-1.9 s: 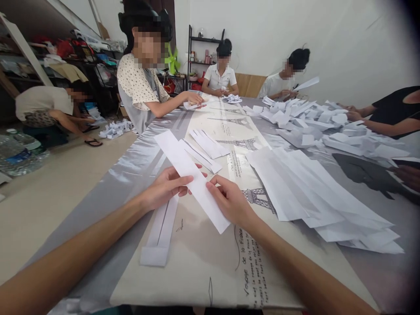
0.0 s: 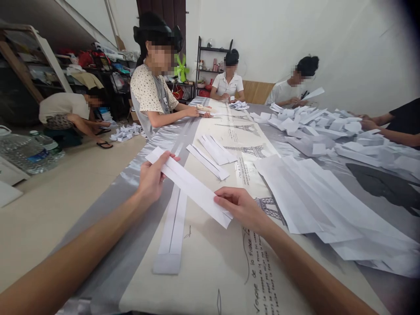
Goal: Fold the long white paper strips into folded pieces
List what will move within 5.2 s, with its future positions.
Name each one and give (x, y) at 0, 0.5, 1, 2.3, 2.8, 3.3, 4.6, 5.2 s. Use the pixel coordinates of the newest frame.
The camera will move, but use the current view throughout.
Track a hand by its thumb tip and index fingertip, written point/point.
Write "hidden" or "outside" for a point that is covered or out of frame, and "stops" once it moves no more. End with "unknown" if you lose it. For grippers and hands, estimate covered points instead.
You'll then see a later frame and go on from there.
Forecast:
long white paper strip: (189, 186) (210, 187) (210, 189) (213, 194) (224, 179) (237, 223) (230, 225) (227, 219)
left hand: (172, 151)/(173, 157) (182, 184)/(185, 184) (188, 188)/(192, 187) (200, 193)/(204, 191) (200, 185)/(203, 188) (221, 194)/(223, 202) (199, 172)/(192, 184) (200, 176)/(195, 184)
right hand: (214, 198)/(213, 206) (242, 191)/(234, 193) (238, 196)/(233, 202) (230, 195)/(227, 199) (251, 172)/(254, 159) (231, 180)/(233, 195) (211, 200)/(220, 214) (209, 197)/(225, 210)

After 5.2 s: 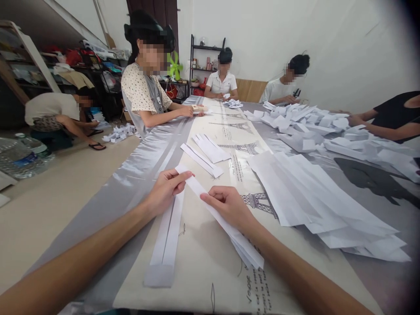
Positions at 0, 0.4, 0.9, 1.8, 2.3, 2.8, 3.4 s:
long white paper strip: (220, 215) (216, 212) (206, 205) (186, 181) (180, 177) (179, 180) (184, 176)
left hand: (193, 174)/(188, 183) (199, 184)/(178, 193) (197, 182)/(188, 190) (192, 176)/(180, 190) (176, 161)/(182, 168) (159, 151)/(166, 157) (154, 148)/(165, 158)
right hand: (202, 195)/(218, 207) (203, 193)/(220, 207) (203, 194)/(215, 207) (208, 193)/(218, 207) (209, 192)/(220, 206) (210, 194)/(221, 207) (222, 188)/(236, 198)

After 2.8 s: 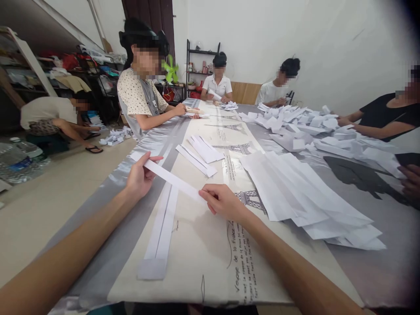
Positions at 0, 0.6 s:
right hand: (201, 192)/(212, 204) (212, 186)/(226, 195)

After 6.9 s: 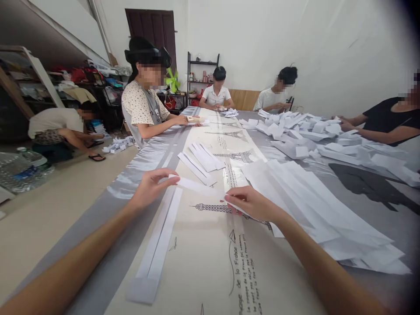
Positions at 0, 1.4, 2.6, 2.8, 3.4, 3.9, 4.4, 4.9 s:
long white paper strip: (213, 194) (205, 220) (204, 224) (206, 228) (209, 231) (208, 232) (210, 227) (202, 211)
left hand: (179, 178)/(177, 179) (202, 196)/(193, 212) (189, 189)/(197, 201) (193, 190)/(200, 202) (188, 184)/(197, 200) (180, 175)/(186, 187) (197, 193)/(194, 206) (197, 196)/(192, 214)
right hand: (227, 197)/(230, 211) (206, 208)/(206, 220) (202, 212)/(208, 226) (202, 211)/(208, 226) (200, 215)/(215, 227) (199, 215)/(214, 227) (201, 211)/(210, 226) (198, 215)/(207, 230)

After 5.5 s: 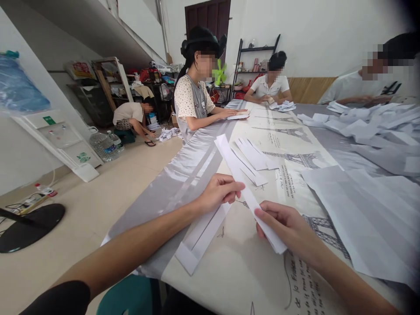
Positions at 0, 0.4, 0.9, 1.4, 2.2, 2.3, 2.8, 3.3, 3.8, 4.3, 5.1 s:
long white paper strip: (247, 192) (242, 184) (244, 181) (245, 179) (254, 189) (252, 187) (259, 197) (253, 215) (255, 222) (259, 183) (288, 201)
left hand: (251, 186)/(240, 199) (252, 188)/(239, 203) (254, 190)/(244, 206) (248, 176)/(240, 194) (260, 184)/(252, 199) (260, 186)/(253, 199) (260, 191)/(252, 201) (253, 177)/(255, 188) (238, 164)/(241, 174) (224, 167)/(211, 176) (247, 208)/(260, 203)
right hand: (255, 208)/(262, 229) (258, 208)/(263, 229) (255, 214)/(265, 231) (258, 210)/(267, 225) (261, 204)/(257, 210) (259, 204)/(257, 208) (260, 210)/(262, 216) (256, 216)/(254, 223) (254, 219)/(252, 226) (297, 186)/(293, 187) (289, 186)/(294, 176)

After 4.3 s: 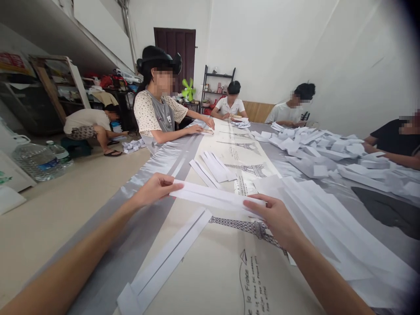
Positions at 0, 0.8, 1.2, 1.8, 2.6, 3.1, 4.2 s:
long white paper strip: (217, 199) (241, 213) (220, 246) (218, 256) (221, 263) (221, 261) (205, 236)
white paper strip with folded end: (168, 260) (168, 260) (196, 248) (196, 246) (193, 244) stops
left hand: (184, 186)/(172, 197) (205, 227)/(219, 219) (201, 214)/(207, 197) (199, 210)/(207, 199) (209, 217)/(207, 207) (208, 220)/(208, 206) (199, 208)/(202, 203)
right hand: (246, 199)/(245, 199) (239, 201)/(245, 189) (218, 232)/(223, 194) (209, 244)/(204, 216) (214, 226)/(207, 208) (213, 222)/(207, 208) (206, 286)/(207, 303)

